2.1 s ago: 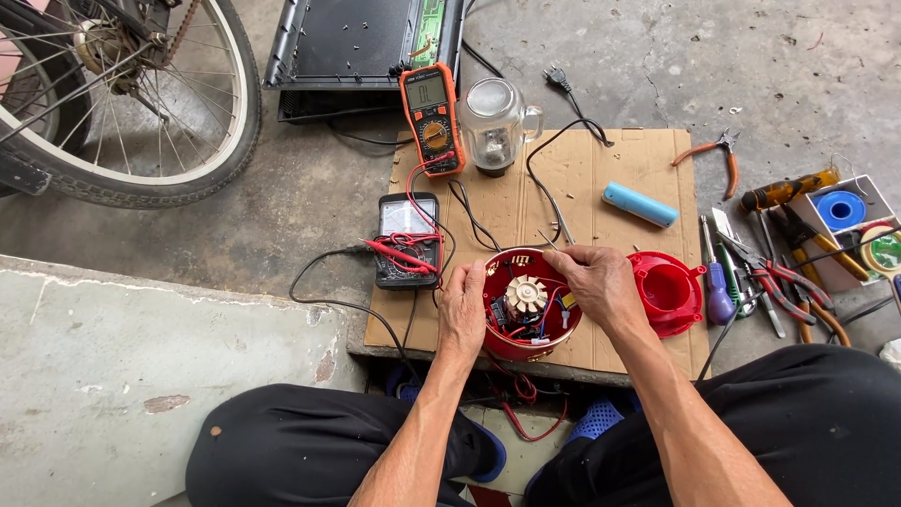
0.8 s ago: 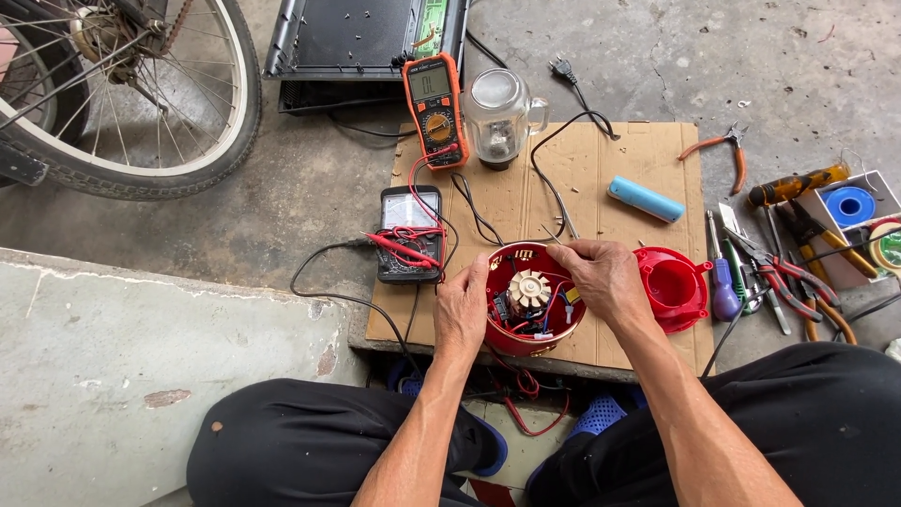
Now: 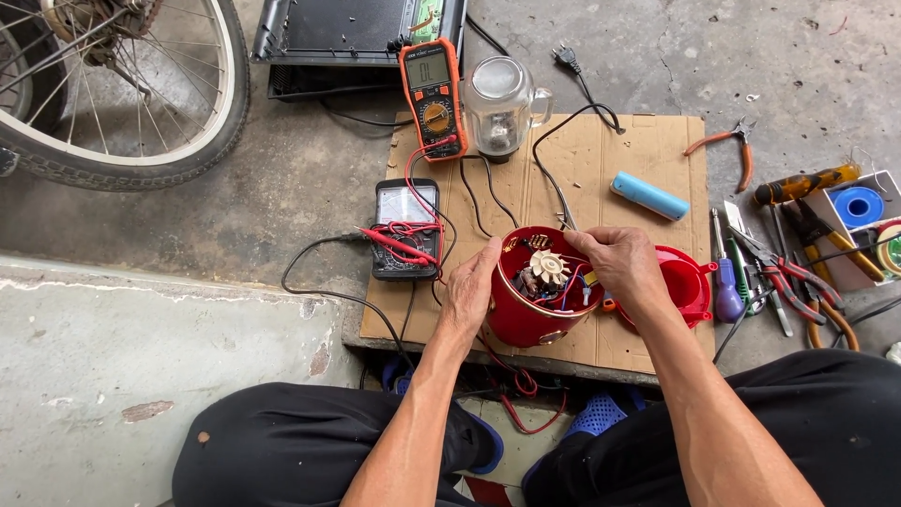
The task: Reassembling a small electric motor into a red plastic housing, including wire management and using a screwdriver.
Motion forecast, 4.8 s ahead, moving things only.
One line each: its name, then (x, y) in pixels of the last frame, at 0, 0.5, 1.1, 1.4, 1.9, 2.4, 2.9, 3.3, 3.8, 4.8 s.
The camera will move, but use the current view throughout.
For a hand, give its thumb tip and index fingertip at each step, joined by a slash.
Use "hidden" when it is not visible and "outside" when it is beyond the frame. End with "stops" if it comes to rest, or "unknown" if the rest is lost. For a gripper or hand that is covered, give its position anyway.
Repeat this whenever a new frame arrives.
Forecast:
red plastic motor housing: (541, 286) (542, 286) (543, 292) (546, 295) (543, 296) (537, 299) (523, 312) stops
left hand: (501, 242)/(511, 247) (504, 241)/(516, 242) (498, 248)/(506, 251) (502, 253)/(510, 252) (499, 254)/(502, 255) (494, 258)/(503, 266) (482, 272)/(497, 262) (514, 273)/(520, 250) (511, 262)/(510, 249) (500, 260)/(506, 252)
right hand: (564, 237)/(564, 247) (569, 237)/(569, 246) (563, 260)/(556, 256) (565, 268)/(556, 260) (556, 264)/(551, 261) (553, 267)/(555, 270) (550, 276)/(553, 283) (562, 281)/(567, 265) (575, 296)/(564, 291) (560, 286)/(568, 299)

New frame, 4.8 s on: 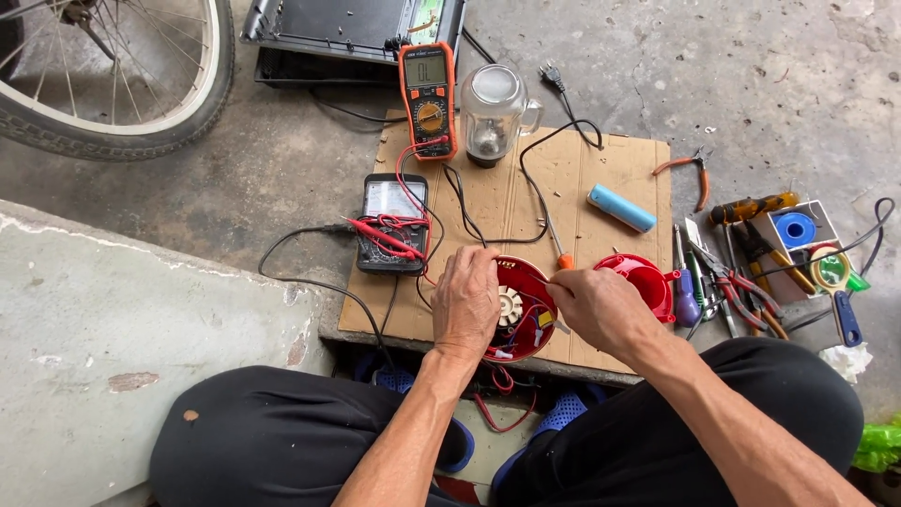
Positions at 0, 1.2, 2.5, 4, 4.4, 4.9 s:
red plastic motor housing: (510, 308) (515, 314) (513, 314) (503, 314) (506, 338) (504, 327)
thin metal tweezers: (560, 324) hidden (571, 292) hidden hidden hidden
left hand: (494, 263)/(500, 255) (504, 270)/(505, 262) (534, 272)/(516, 271) (461, 293)/(466, 278) (464, 300)/(463, 298) (459, 300)/(467, 300)
right hand: (550, 290)/(556, 303) (552, 281)/(541, 276) (548, 271)/(541, 272) (542, 285)/(529, 274) (542, 309)/(535, 301) (548, 322)/(532, 314)

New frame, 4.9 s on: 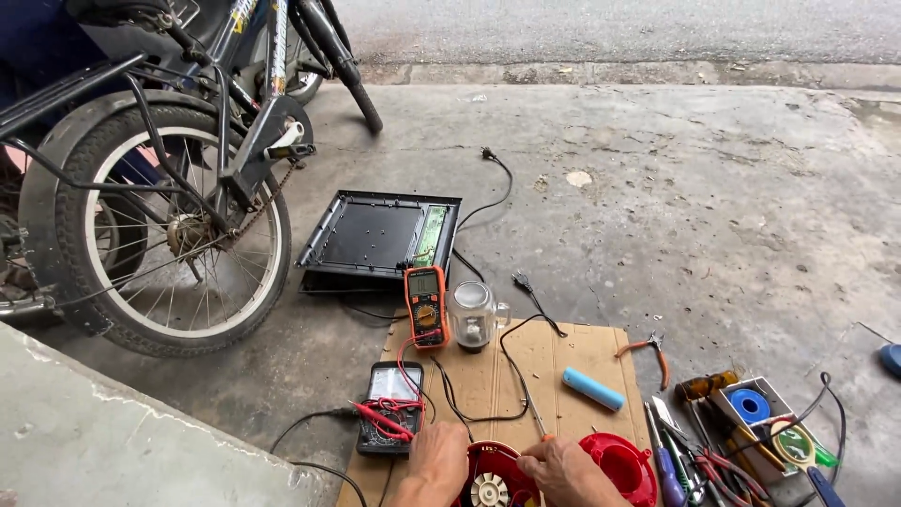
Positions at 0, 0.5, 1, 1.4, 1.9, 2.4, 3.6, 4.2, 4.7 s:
red plastic motor housing: (493, 479) (487, 503) (482, 481) (483, 467) (479, 465) (481, 458) (491, 442) (497, 433) (491, 434)
thin metal tweezers: hidden hidden (534, 482) (527, 403) (517, 409) (504, 399) (467, 454) (474, 452) hidden
left hand: (449, 451)/(457, 450) (448, 452)/(453, 452) (441, 452)/(444, 444) (442, 441)/(439, 431) (439, 439)/(448, 427) (437, 439)/(451, 417) (460, 458)/(448, 439) (458, 452)/(458, 437) (463, 447)/(464, 424)
right hand: (534, 471)/(520, 463) (520, 465)/(528, 484) (514, 455)/(513, 450) (523, 430)/(533, 448) (512, 429)/(524, 434) (511, 426)/(509, 419) (480, 475)/(467, 463) (485, 483)/(477, 461) (473, 491)/(463, 464)

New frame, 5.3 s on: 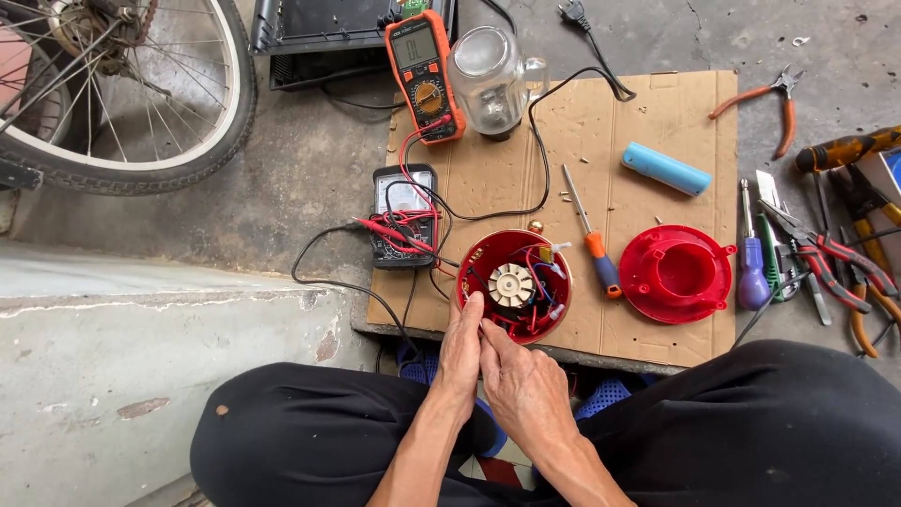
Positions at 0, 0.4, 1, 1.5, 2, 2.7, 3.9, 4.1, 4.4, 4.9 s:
thin metal tweezers: hidden hidden hidden (481, 329) (482, 329) hidden (492, 311) (494, 314) hidden hidden
left hand: (474, 301)/(478, 275) (475, 295)/(473, 272) (475, 294)/(475, 280) (467, 298)/(479, 283) (469, 298)/(480, 281) (468, 293)/(475, 282) (476, 304)/(474, 271) (490, 312)/(481, 281) stops
right hand: (488, 347)/(485, 333) (489, 345)/(477, 328) (493, 340)/(467, 329) (489, 341)/(465, 336) (490, 341)/(468, 332) (490, 334)/(465, 325) (509, 342)/(496, 319) stops

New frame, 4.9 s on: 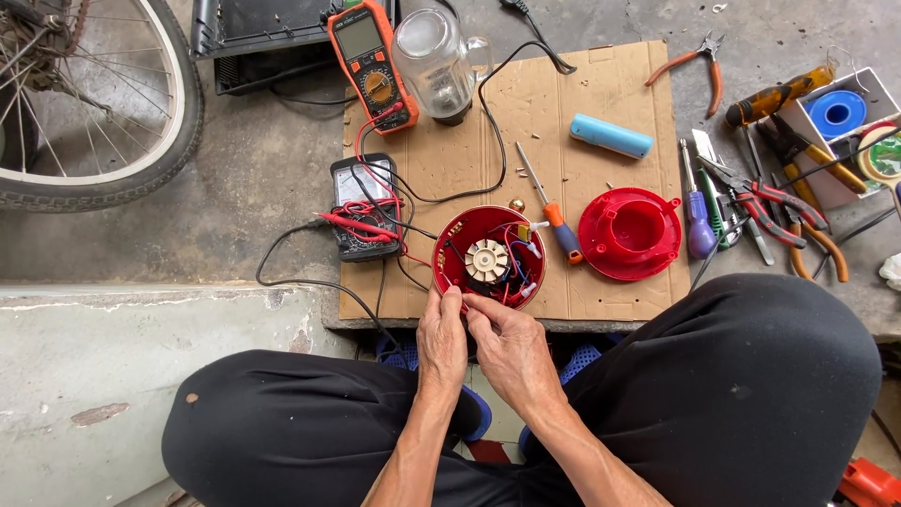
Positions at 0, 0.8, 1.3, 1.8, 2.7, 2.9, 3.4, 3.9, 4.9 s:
thin metal tweezers: hidden hidden (462, 293) (454, 277) (455, 279) (455, 294) (454, 301) (455, 287) (458, 261)
left hand: (458, 290)/(448, 268) (447, 290)/(462, 285) (449, 283)/(446, 268) (450, 288)/(444, 260) (448, 283)/(443, 254) (444, 282)/(443, 255) (446, 282)/(448, 261) (447, 283)/(452, 262) (442, 277)/(446, 249)
right hand: (476, 319)/(462, 296) (467, 324)/(461, 304) (476, 308)/(470, 304) (497, 296)/(478, 292) (488, 306)/(471, 290) (465, 308)/(459, 300) (459, 315)/(447, 295) (463, 319)/(460, 299) (496, 266)/(492, 260)

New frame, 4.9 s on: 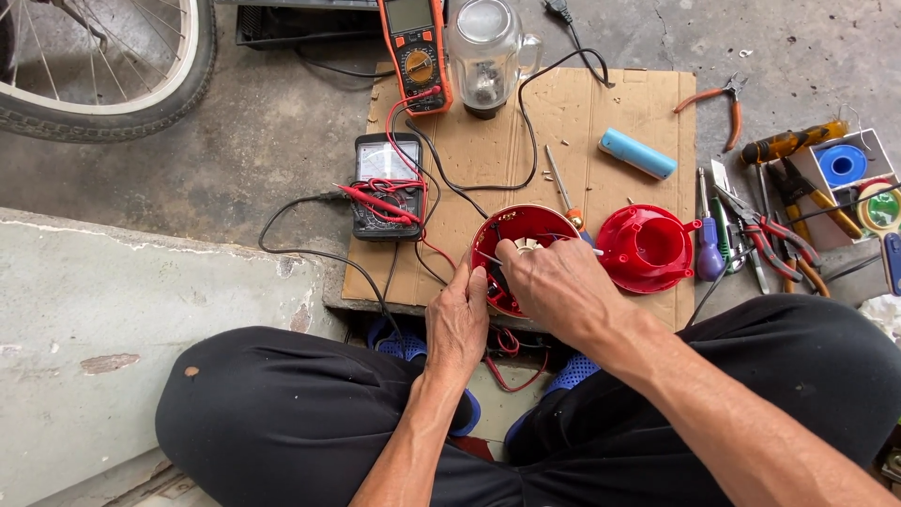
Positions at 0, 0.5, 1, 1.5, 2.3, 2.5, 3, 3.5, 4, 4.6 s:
thin metal tweezers: (489, 258) (490, 248) (497, 245) (489, 251) (488, 244) (488, 240) (487, 241) (488, 244) (507, 226) (497, 221)
left hand: (480, 270)/(480, 243) (480, 270)/(480, 244) (477, 269)/(479, 255) (476, 256)/(468, 261) (471, 249)/(465, 252) (473, 243)/(469, 242) stops
right hand: (527, 268)/(522, 261) (535, 242)/(531, 244) (529, 238)/(532, 234) (521, 249)/(526, 242) (514, 247)/(521, 244) (514, 245)/(524, 241) (515, 250)/(522, 250) (510, 246)/(522, 255) (537, 229)/(536, 247) (511, 204)/(519, 211)

